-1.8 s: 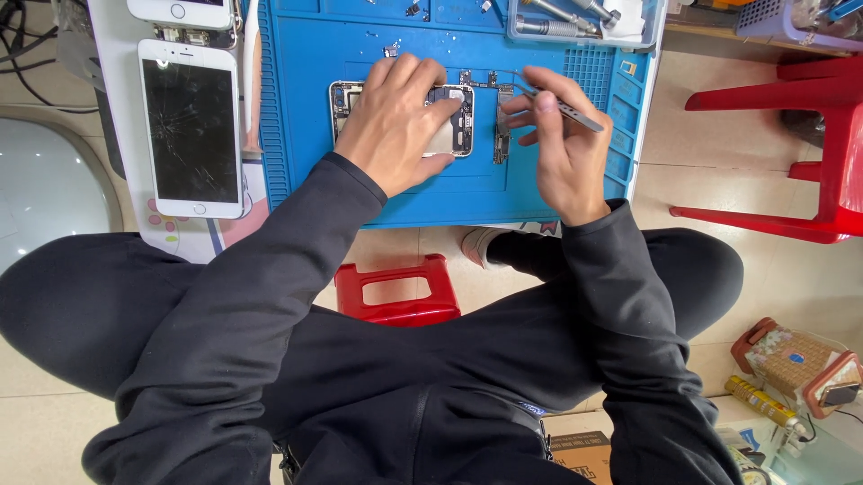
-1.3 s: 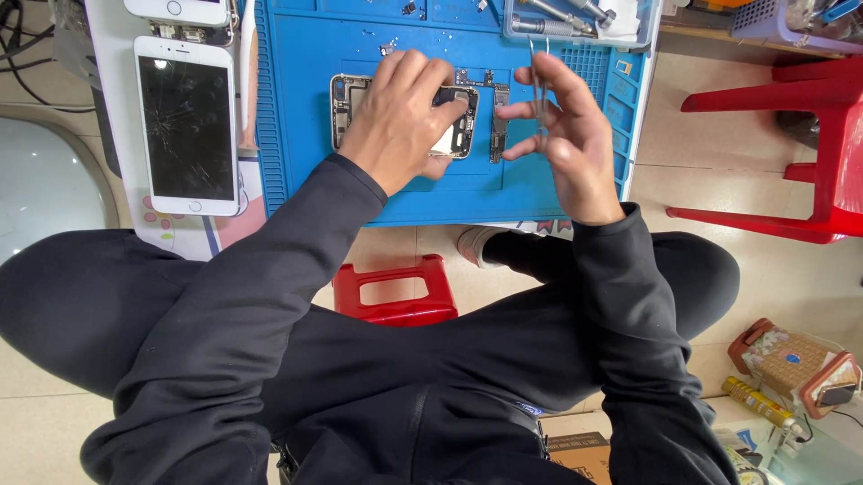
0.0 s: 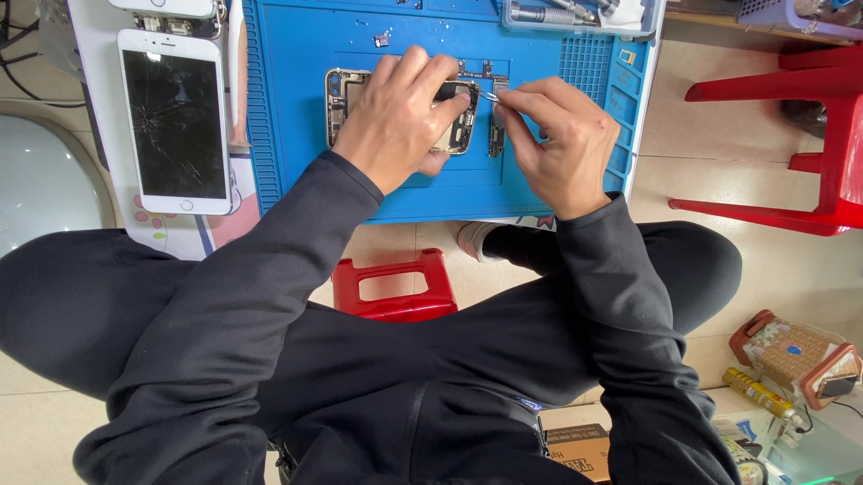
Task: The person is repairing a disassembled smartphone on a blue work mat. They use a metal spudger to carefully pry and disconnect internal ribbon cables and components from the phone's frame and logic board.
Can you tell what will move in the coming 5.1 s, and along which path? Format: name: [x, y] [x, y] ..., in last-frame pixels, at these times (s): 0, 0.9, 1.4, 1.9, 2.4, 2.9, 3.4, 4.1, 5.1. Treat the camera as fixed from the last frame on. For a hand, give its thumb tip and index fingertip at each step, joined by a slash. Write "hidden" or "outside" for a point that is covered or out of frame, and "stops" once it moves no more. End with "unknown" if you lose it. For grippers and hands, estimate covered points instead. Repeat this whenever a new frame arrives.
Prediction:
curved metal tweezers: [516, 108] [513, 107] [512, 107] [508, 106] [523, 115] [515, 119] [506, 123] [501, 130] [524, 110]
right hand: [500, 98]/[498, 95] [499, 100]/[497, 95] [493, 103]/[489, 96] [496, 103]/[509, 78] [521, 100]/[512, 80] [485, 108]/[483, 102] [477, 115]/[473, 105] [482, 116]/[473, 111] [495, 104]/[492, 99]

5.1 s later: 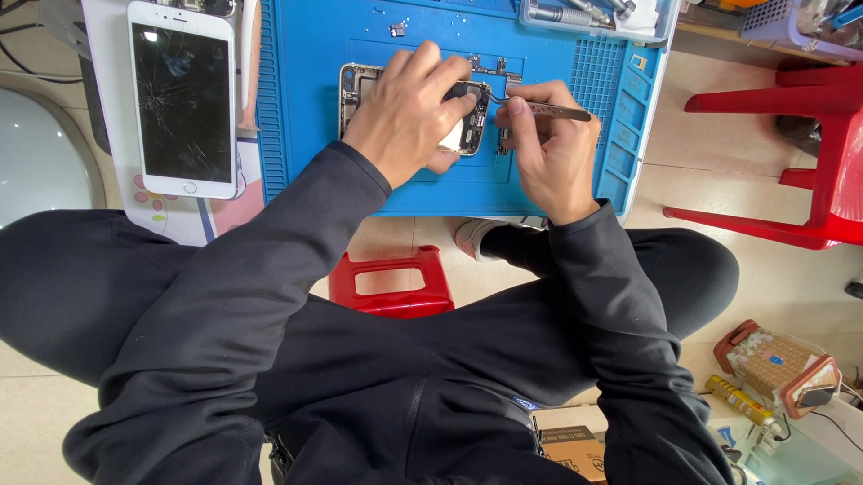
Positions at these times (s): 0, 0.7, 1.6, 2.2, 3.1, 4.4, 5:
curved metal tweezers: [542, 109] [550, 105] [536, 119] [542, 103] [534, 113] [523, 118] [520, 120]

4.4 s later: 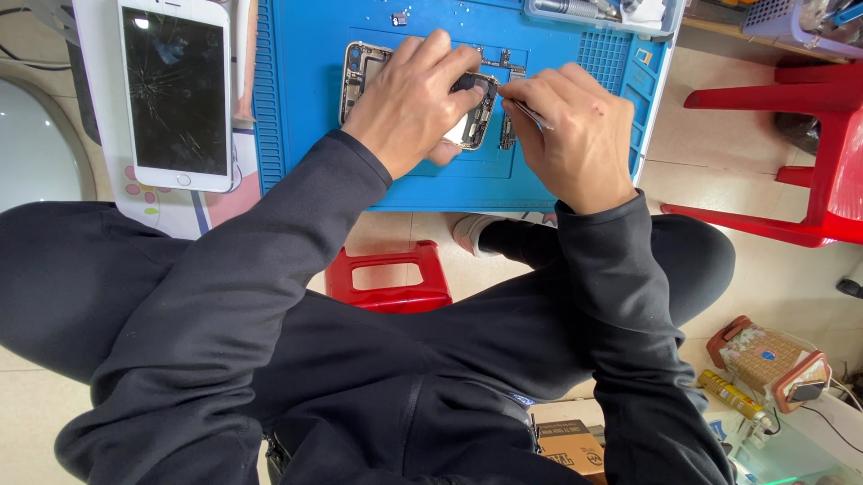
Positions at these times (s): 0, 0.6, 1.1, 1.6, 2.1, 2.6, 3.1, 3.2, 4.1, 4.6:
curved metal tweezers: [527, 112] [524, 113] [534, 97] [536, 85] [576, 82] [552, 102] [545, 104] [545, 103] [537, 102] [530, 101]
right hand: [505, 91]/[508, 96] [505, 93]/[508, 95] [514, 91]/[508, 91] [504, 86]/[501, 83] [549, 94]/[553, 39] [543, 102]/[542, 96] [538, 97]/[536, 99] [536, 98]/[535, 98] [531, 100]/[525, 94] [531, 96]/[517, 99]

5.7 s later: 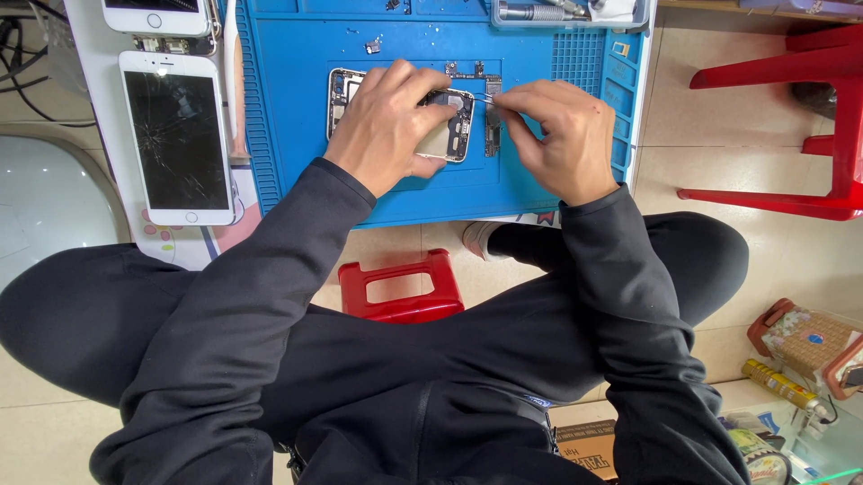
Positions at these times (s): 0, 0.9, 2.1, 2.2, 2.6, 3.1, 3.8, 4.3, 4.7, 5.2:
curved metal tweezers: [510, 105] [511, 116] [502, 111] [503, 110] [535, 108] [567, 104] [574, 101] [570, 112] [568, 124] [599, 61]
left hand: [440, 157]/[450, 105] [448, 165]/[425, 102] [443, 110]/[435, 103] [443, 111]/[433, 103] [444, 111]/[443, 97] [442, 111]/[431, 102] [453, 104]/[440, 104] [458, 108]/[463, 114] [457, 116]/[466, 117] [469, 109]/[471, 107]
right hand: [501, 106]/[496, 102] [496, 110]/[491, 103] [491, 106]/[490, 106] [490, 106]/[490, 106] [524, 103]/[520, 106] [555, 100]/[556, 96] [560, 98]/[562, 88] [560, 109]/[557, 97] [558, 123]/[555, 109] [600, 71]/[569, 60]

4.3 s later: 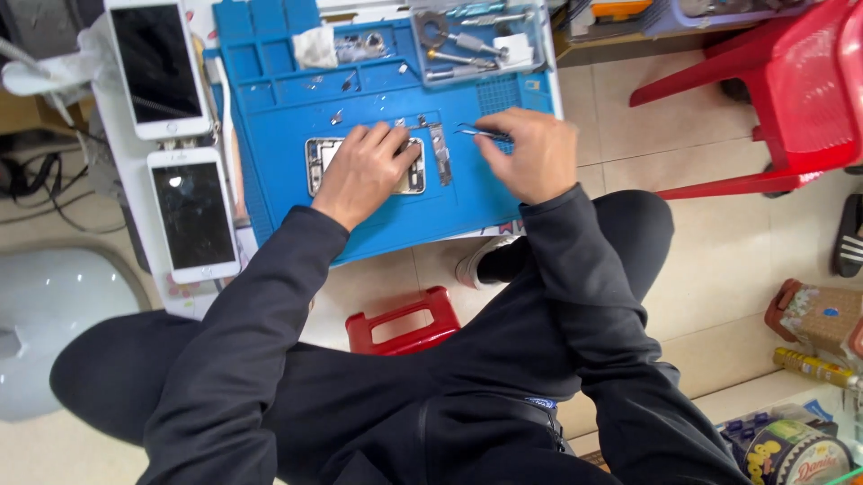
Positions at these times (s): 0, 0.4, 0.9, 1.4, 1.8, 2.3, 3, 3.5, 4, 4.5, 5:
curved metal tweezers: [491, 135] [487, 142] [487, 92] [493, 101] [451, 146] [438, 137] stops
left hand: [406, 149]/[412, 153] [409, 156]/[416, 156] [416, 149]/[417, 147] [414, 152]/[412, 140] [411, 152]/[405, 150] [388, 162]/[379, 157] [389, 165]/[383, 152] [391, 164]/[386, 151] [390, 164]/[388, 152] [390, 168]/[384, 145] [391, 168]/[385, 144]
right hand: [483, 134]/[478, 126] [479, 143]/[474, 134] [490, 99]/[465, 95] [490, 116]/[466, 114] [438, 157]/[433, 149] [419, 150]/[423, 140] stops

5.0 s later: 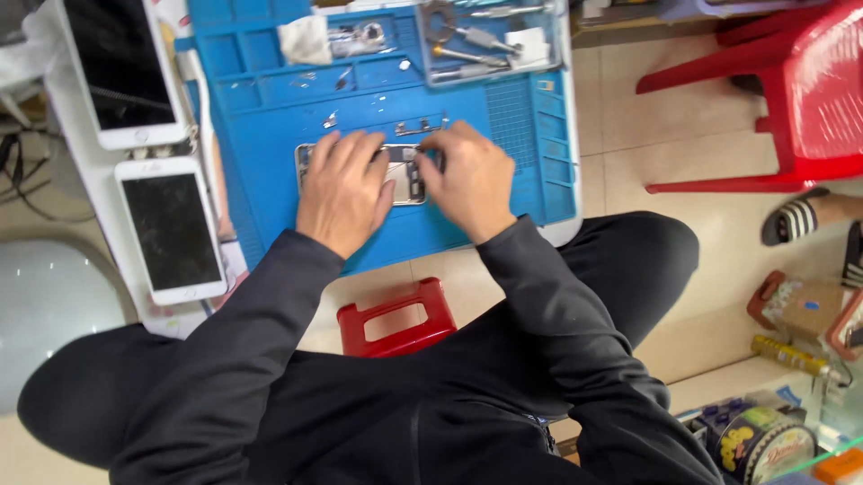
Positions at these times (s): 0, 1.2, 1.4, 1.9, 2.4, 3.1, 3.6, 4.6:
curved metal tweezers: [441, 145] [528, 155] [574, 135] [524, 141] [509, 143] [506, 140] [466, 136] [471, 149]
left hand: [391, 181]/[385, 155] [410, 189]/[395, 153] [408, 185]/[393, 151] [414, 186]/[403, 154] [414, 187]/[410, 159] [411, 181]/[414, 155] [414, 184]/[415, 158] [423, 181]/[410, 160]
right hand: [418, 160]/[424, 151] [536, 151]/[543, 116] [548, 136]/[534, 121] [505, 135]/[499, 133] [492, 138]/[490, 137] [482, 137]/[475, 139] [443, 136]/[439, 137] [448, 152]/[441, 152]

